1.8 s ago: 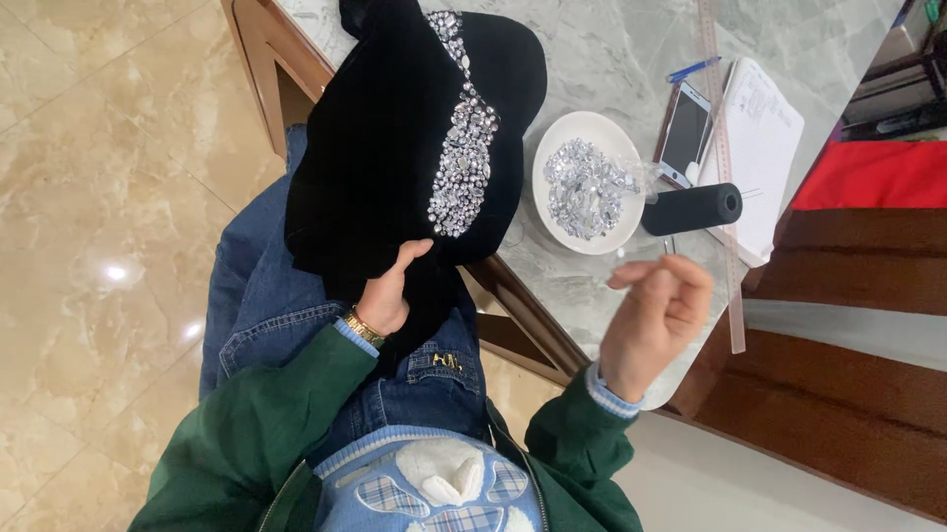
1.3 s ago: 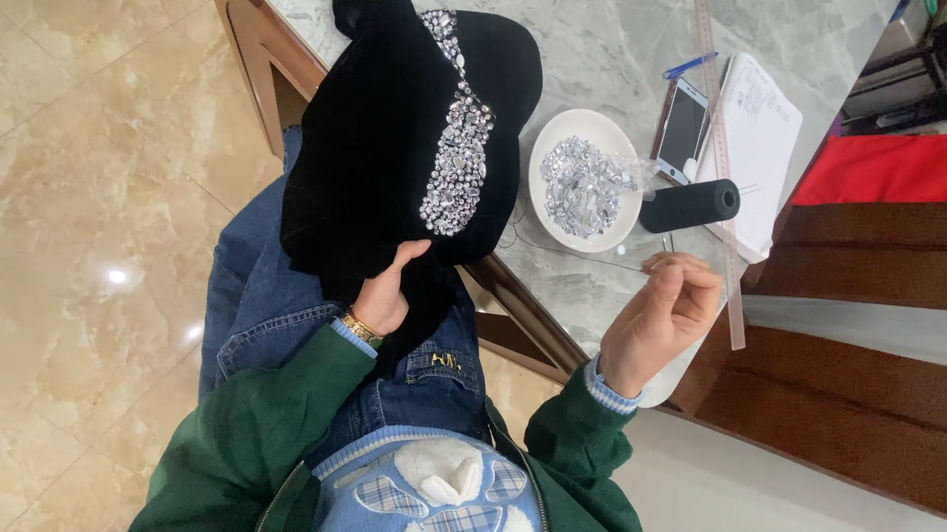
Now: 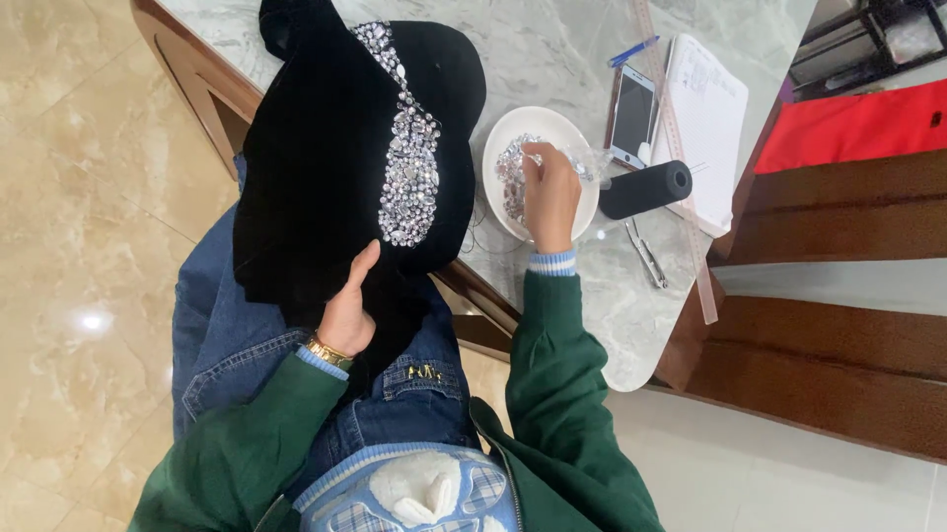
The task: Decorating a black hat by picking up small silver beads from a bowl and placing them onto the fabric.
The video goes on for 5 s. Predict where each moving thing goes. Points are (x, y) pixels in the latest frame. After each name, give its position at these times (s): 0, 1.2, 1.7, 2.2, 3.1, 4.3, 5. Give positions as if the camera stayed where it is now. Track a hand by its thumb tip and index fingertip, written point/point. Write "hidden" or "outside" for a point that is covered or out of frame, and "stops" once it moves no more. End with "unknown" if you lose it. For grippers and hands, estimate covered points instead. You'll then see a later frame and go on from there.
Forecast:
threaded sewing needle: (530, 155) (572, 210) (541, 213) (526, 221) (505, 228) hidden (526, 152)
left hand: (379, 239)/(378, 247) (376, 237)/(375, 248) (376, 249)/(372, 259) (376, 243)/(374, 254) (363, 238)/(362, 253) (402, 236)/(401, 249) (388, 233)/(381, 248)
right hand: (530, 162)/(525, 149) (561, 209)/(564, 202) (533, 217)/(530, 207) (521, 224)/(516, 214) (499, 230)/(496, 217) (462, 236)/(453, 229) (521, 154)/(522, 147)

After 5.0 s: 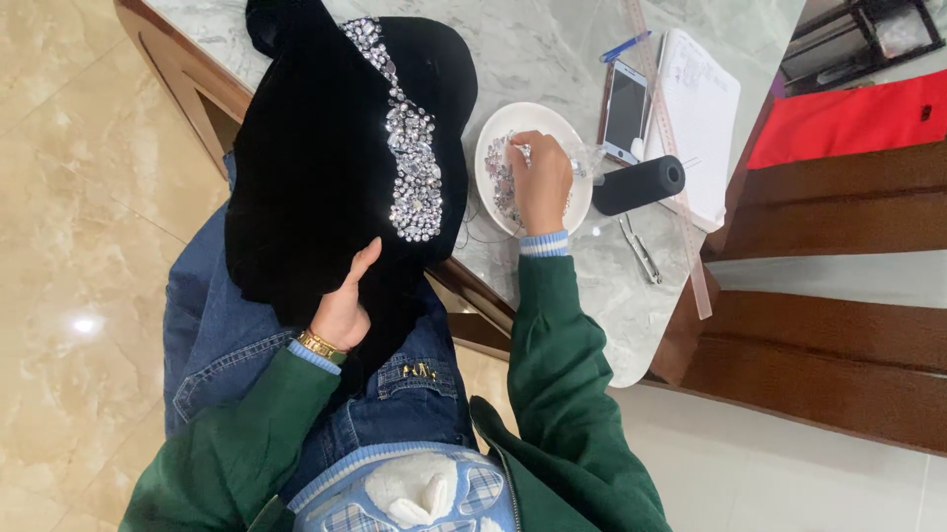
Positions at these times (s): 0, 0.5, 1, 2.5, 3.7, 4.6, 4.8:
threaded sewing needle: (519, 148) hidden hidden (398, 251) stops
left hand: (380, 230)/(374, 246) (380, 236)/(371, 250) (385, 237)/(385, 243) (387, 238)/(382, 253) (386, 241)/(389, 251) stops
right hand: (514, 150)/(516, 142) (514, 158)/(513, 163) (395, 248)/(393, 247) (412, 249)/(408, 252) stops

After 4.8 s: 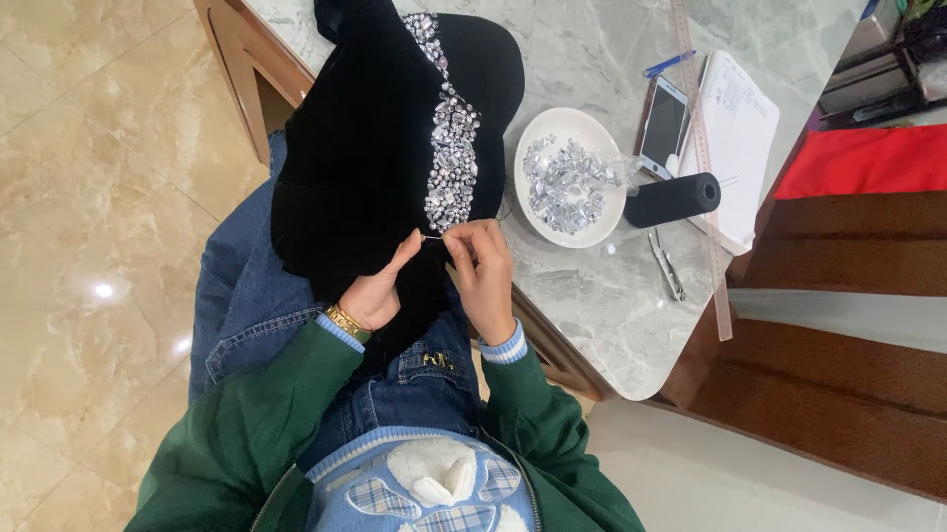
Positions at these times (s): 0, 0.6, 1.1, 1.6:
left hand: (420, 226)/(425, 236) (420, 228)/(425, 238) (422, 229)/(403, 229) (412, 229)/(404, 219)
right hand: (449, 236)/(446, 240) (438, 236)/(437, 233) (432, 234)/(429, 236) (671, 247)/(677, 241)

